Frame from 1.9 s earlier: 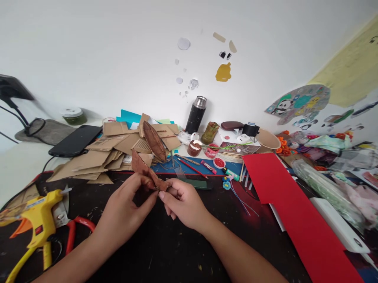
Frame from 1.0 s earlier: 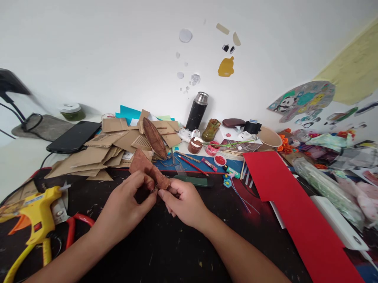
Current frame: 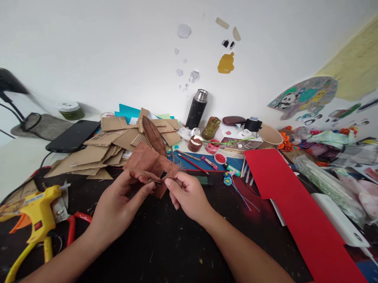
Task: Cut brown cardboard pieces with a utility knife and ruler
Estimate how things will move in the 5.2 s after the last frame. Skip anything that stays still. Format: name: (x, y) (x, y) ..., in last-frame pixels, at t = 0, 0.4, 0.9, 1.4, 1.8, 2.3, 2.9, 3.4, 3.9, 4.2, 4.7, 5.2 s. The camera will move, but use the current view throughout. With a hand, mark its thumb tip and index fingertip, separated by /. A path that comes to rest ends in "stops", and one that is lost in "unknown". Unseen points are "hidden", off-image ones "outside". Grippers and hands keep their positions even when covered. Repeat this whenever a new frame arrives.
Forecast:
brown painted cardboard panel with a slot: (150, 165) (146, 168) (142, 167) (139, 166) (141, 169) (126, 163) (111, 158) (140, 166) (141, 166) (143, 166) (147, 167) (153, 162)
small cardboard scrap: hidden (162, 187) (162, 185) (162, 186) (164, 183) (169, 176) (159, 196) hidden hidden hidden hidden hidden
left hand: (154, 183)/(145, 185) (137, 166)/(119, 148) (159, 180)/(159, 176) (159, 180)/(156, 187) (158, 177)/(158, 180) (145, 166)/(142, 164) (136, 164)/(134, 163) (156, 178)/(157, 180) (162, 185)/(154, 194) (163, 185)/(160, 186) (162, 184)/(160, 185) (154, 175)/(157, 184)
right hand: (163, 179)/(165, 187) (166, 176)/(167, 186) (165, 175)/(168, 187) (157, 189)/(158, 180) (161, 185)/(158, 186) (170, 174)/(170, 179) (155, 188)/(161, 197) (165, 176)/(169, 185) (164, 178)/(166, 184) (165, 176)/(167, 183) stops

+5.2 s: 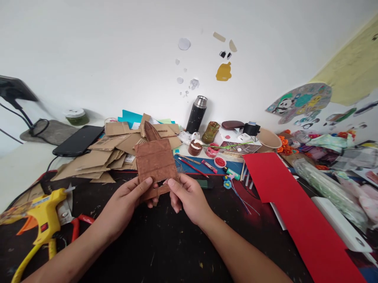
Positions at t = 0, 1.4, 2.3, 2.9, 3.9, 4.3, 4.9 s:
brown painted cardboard panel with a slot: (155, 166) (165, 174) (168, 173) stops
left hand: (156, 178)/(158, 187) (159, 186)/(155, 185) (157, 180)/(154, 179) (159, 182)/(158, 180) (162, 184)/(159, 183) (157, 179)/(157, 181) (159, 180)/(158, 181)
right hand: (168, 178)/(168, 187) (164, 185)/(165, 193) (168, 181)/(168, 195) (166, 180)/(170, 196) (167, 180)/(172, 197) (165, 181)/(170, 199) (165, 182)/(170, 204)

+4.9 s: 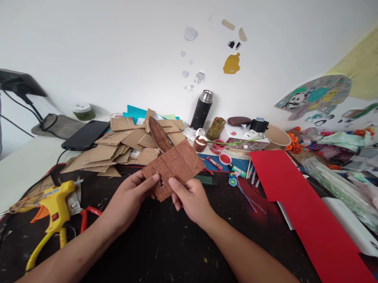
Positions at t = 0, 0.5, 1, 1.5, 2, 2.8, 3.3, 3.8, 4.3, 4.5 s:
brown painted cardboard panel with a slot: (173, 169) (173, 166) (167, 170) (148, 154) (151, 166) (146, 169) (147, 172) (149, 170) (146, 176) (148, 183)
left hand: (163, 175)/(162, 176) (152, 166)/(152, 171) (153, 166)/(153, 171) (155, 169)/(151, 166) (160, 173)/(157, 184) (167, 179)/(164, 193) (168, 184)/(164, 194) (168, 179)/(165, 193) (163, 186)/(161, 194) (162, 192)/(161, 189)
right hand: (170, 177)/(175, 200) (172, 174)/(178, 197) (175, 173)/(178, 189) (182, 167)/(176, 178) (177, 170)/(177, 181) (172, 178)/(170, 175) (171, 180)/(171, 181) (173, 180)/(172, 182) (172, 182)/(174, 182) (173, 181)/(176, 182)

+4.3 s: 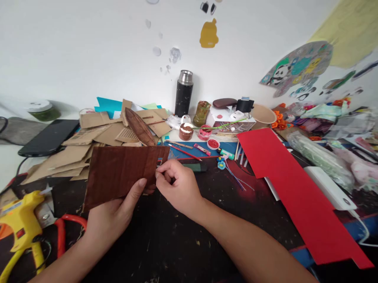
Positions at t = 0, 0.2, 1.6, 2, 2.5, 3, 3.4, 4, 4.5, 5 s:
brown painted cardboard panel with a slot: (124, 173) (128, 181) (121, 161) (119, 162) (123, 176) (123, 177) (131, 183) (128, 180) (127, 183) (130, 180)
right hand: (155, 175)/(158, 175) (156, 174)/(160, 175) (153, 167)/(158, 174) (155, 163)/(161, 169) (155, 165)/(161, 175) (149, 172)/(156, 176) (153, 167)/(158, 178) (147, 177)/(154, 177) (155, 166)/(157, 178) (148, 176)/(155, 178)

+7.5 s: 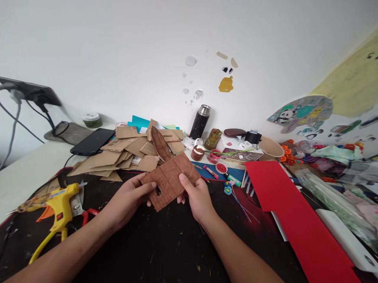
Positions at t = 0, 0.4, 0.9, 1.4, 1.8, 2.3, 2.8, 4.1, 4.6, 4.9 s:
right hand: (180, 172)/(180, 183) (181, 173)/(179, 184) (185, 169)/(183, 178) (184, 170)/(182, 181) (183, 171)/(182, 181) (182, 171)/(179, 179) (181, 172)/(178, 181) (185, 170)/(183, 178) (184, 171)/(183, 181) (177, 176)/(176, 190)

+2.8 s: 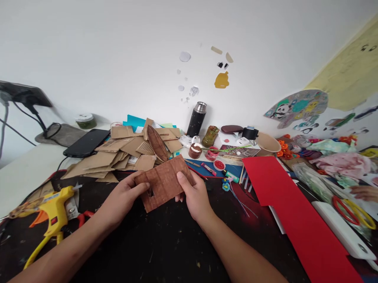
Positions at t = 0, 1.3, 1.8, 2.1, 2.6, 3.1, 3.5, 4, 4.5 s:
brown painted cardboard panel with a slot: (164, 182) (168, 181) (166, 181) (166, 177) (169, 176) (168, 176) (167, 177) (166, 177) (170, 176)
left hand: (157, 184)/(153, 180) (160, 184)/(156, 184) (157, 179)/(154, 183) (158, 182)/(157, 185) (163, 189)/(158, 193) (163, 189)/(156, 196) (163, 191)/(155, 194) (160, 191)/(155, 190) (157, 180)/(157, 180)
right hand: (178, 171)/(176, 180) (182, 169)/(180, 177) (181, 170)/(180, 180) (173, 175)/(174, 189) (174, 174)/(175, 187) (173, 175)/(175, 190) (171, 176)/(174, 191) (168, 178)/(172, 193) (173, 173)/(175, 191)

